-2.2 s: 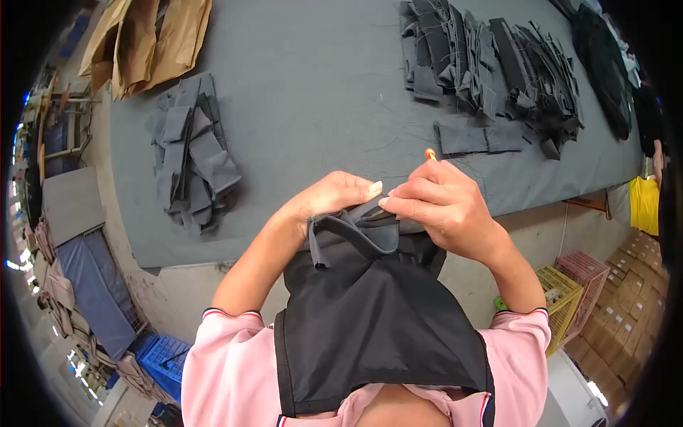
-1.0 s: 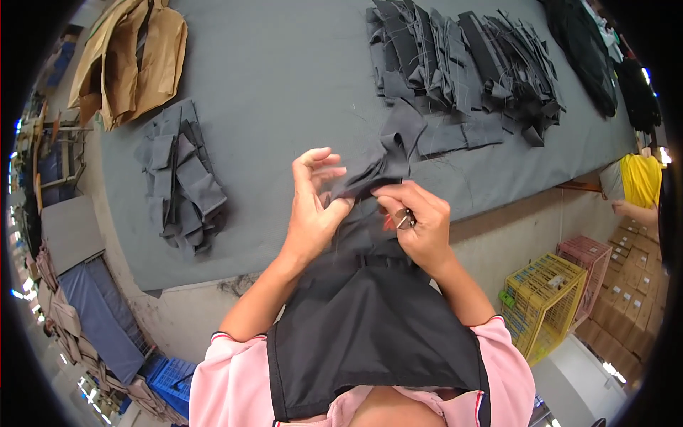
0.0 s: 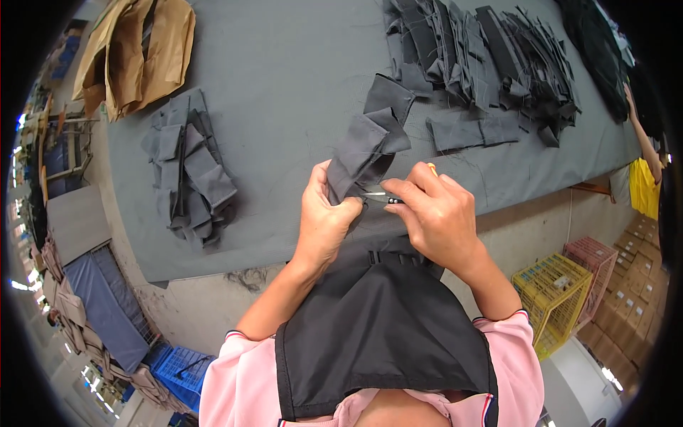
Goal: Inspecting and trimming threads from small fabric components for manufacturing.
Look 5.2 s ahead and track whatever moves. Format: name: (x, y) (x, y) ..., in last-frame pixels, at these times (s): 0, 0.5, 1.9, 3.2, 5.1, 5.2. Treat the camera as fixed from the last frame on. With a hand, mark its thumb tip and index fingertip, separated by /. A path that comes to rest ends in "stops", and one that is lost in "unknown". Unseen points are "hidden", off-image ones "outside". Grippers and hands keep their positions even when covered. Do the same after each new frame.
dark gray fabric strip: (369, 144) (374, 148) (357, 145) (355, 146) (328, 138) (326, 136)
thread snips with orange cord: (388, 197) (389, 198) (396, 196) (411, 197) (377, 186) (376, 182)
left hand: (358, 199)/(350, 158) (358, 199)/(352, 160) (364, 194)/(346, 157) (367, 187)/(349, 157) (342, 159)/(341, 143) (335, 153)/(341, 144)
right hand: (397, 207)/(398, 189) (400, 207)/(403, 191) (397, 210)/(404, 192) (381, 195)/(386, 190) (373, 191)/(382, 169) (367, 192)/(375, 172)

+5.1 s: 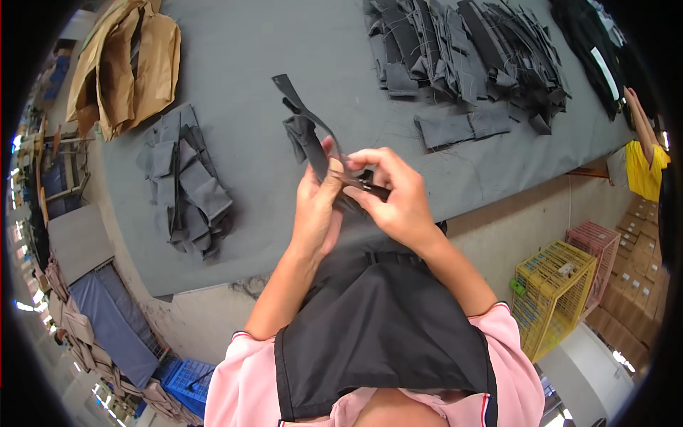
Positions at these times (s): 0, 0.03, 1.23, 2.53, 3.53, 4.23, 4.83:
dark gray fabric strip: (318, 144) (316, 142) (309, 154) (312, 143) (318, 167) (335, 168) (349, 164)
thread snips with orange cord: (369, 188) (368, 185) (353, 218) (354, 198) (377, 194) (342, 210) (378, 200)
left hand: (334, 163)/(332, 148) (327, 158)/(332, 149) (275, 145)/(321, 132) (281, 155)/(318, 145) (309, 162)/(341, 147) (335, 175)/(365, 157) (325, 165)/(345, 157)
right hand: (366, 193)/(373, 171) (360, 194)/(367, 174) (356, 225)/(360, 209) (356, 203)/(360, 187) (365, 200)/(372, 183) (342, 215)/(346, 198) (346, 204)/(361, 171)

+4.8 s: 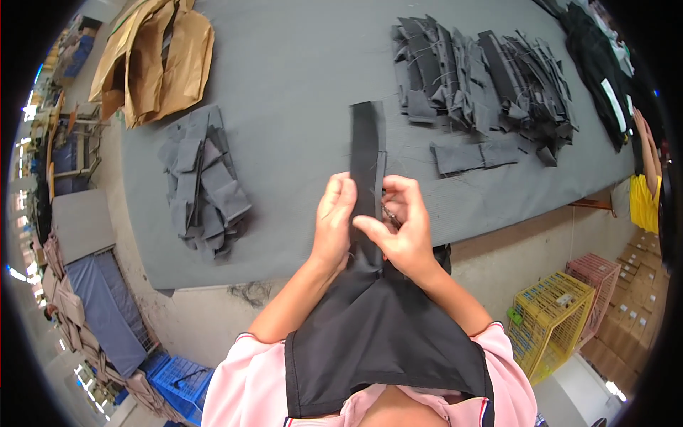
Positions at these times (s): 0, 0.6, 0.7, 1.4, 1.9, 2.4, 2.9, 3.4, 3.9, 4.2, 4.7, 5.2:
dark gray fabric strip: (367, 181) (357, 204) (360, 206) (364, 213) (362, 214) (366, 214) (371, 219) (369, 220) (377, 220) (371, 223) (370, 227) (359, 244)
thread snips with orange cord: (392, 218) (404, 204) (406, 200) (404, 202) (406, 205) (410, 202) (393, 201) (401, 206) (406, 161) (417, 179) (422, 203) (430, 199)
left hand: (345, 180)/(363, 175) (342, 178)/(370, 190) (345, 179)/(370, 193) (361, 189)/(373, 194) (376, 202)/(375, 191) (365, 202)/(382, 195) (354, 200)/(385, 198) (365, 198)/(374, 175) (372, 183)/(389, 178) (363, 179)/(378, 154) (373, 187)/(386, 172) (376, 200)/(394, 191)
right hand: (362, 219)/(379, 189) (401, 209)/(406, 190) (401, 207)/(406, 188) (403, 208)/(408, 193) (400, 209)/(408, 194) (404, 209)/(410, 193) (391, 204)/(395, 190) (396, 208)/(404, 192) (388, 172)/(390, 154) (409, 184)/(419, 163) (413, 181)/(413, 165) (434, 206)/(431, 185)

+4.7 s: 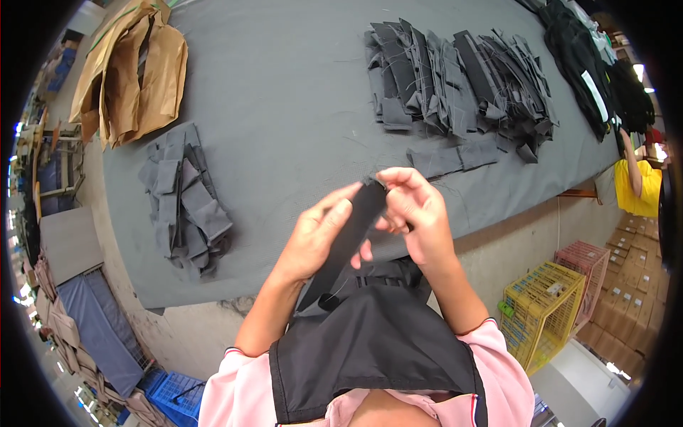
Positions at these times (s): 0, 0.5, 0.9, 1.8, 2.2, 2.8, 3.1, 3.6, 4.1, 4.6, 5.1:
dark gray fabric strip: (348, 240) (339, 258) (334, 264) (335, 257) (338, 261) (337, 258) (339, 258) (337, 263) (336, 256) (335, 264) (333, 258)
thread snips with orange cord: (399, 213) (407, 208) (409, 212) (418, 218) (404, 224) (407, 222) (400, 223) (397, 225) (404, 215) (399, 224) (391, 227)
left hand: (348, 201)/(362, 183) (351, 214)/(371, 203) (352, 223)/(371, 217) (360, 225)/(370, 214) (358, 213)/(375, 210) (357, 213)/(371, 203) (356, 216)/(372, 206) (351, 216)/(370, 208) (352, 213)/(371, 210) (363, 229)/(379, 229) (362, 221)/(378, 217)
right hand: (389, 192)/(387, 176) (411, 214)/(407, 195) (412, 220)/(409, 203) (414, 223)/(415, 210) (396, 227)/(404, 210) (398, 226)/(407, 208) (395, 224)/(403, 207) (389, 229)/(398, 213) (390, 223)/(400, 201) (398, 232)/(392, 221) (397, 226)/(392, 214)

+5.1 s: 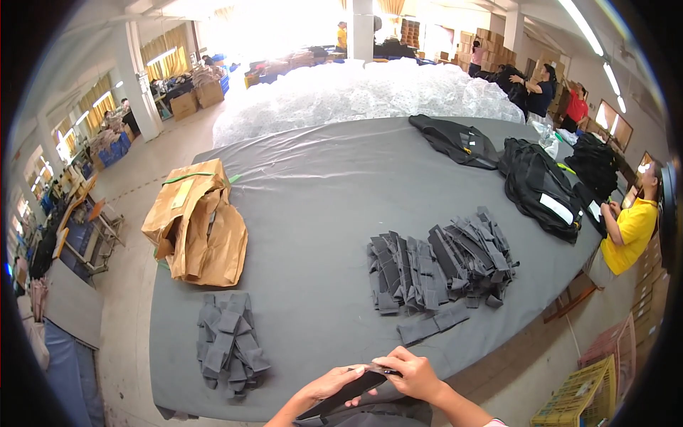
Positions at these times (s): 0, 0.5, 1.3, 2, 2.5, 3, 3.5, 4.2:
dark gray fabric strip: (344, 394) (351, 394) (339, 394) (363, 370) (367, 373) (365, 363) stops
thread snips with orange cord: (383, 370) (396, 352) (384, 370) (390, 360) (397, 342) (387, 340) (385, 334) (383, 346)
left hand: (364, 368)/(376, 369) (364, 371)/(379, 369) (354, 369)/(370, 365) (372, 369)/(372, 353) (360, 364)/(361, 340) (372, 374)/(376, 367) (372, 378)/(373, 366) (376, 381)/(374, 366)
right hand: (388, 370)/(383, 362) (382, 363)/(386, 363) (382, 373)/(385, 363) (378, 354)/(383, 346) (386, 338)/(381, 331) (377, 339)/(375, 343) stops

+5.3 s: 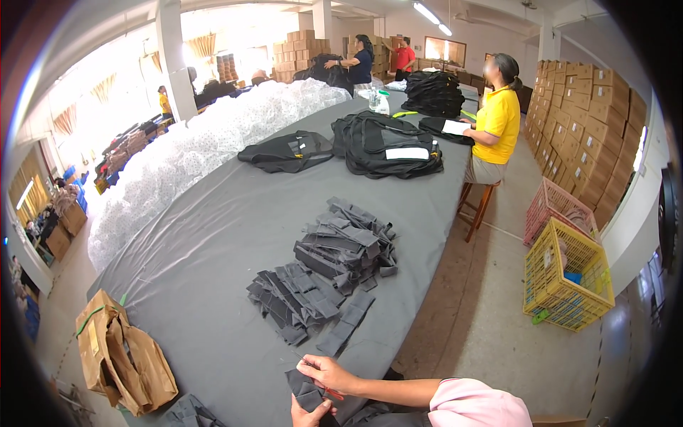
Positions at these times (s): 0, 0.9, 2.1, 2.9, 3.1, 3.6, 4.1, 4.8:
left hand: (330, 402)/(315, 389) (330, 402)/(310, 388) (333, 401)/(314, 389) (318, 397)/(317, 390) stops

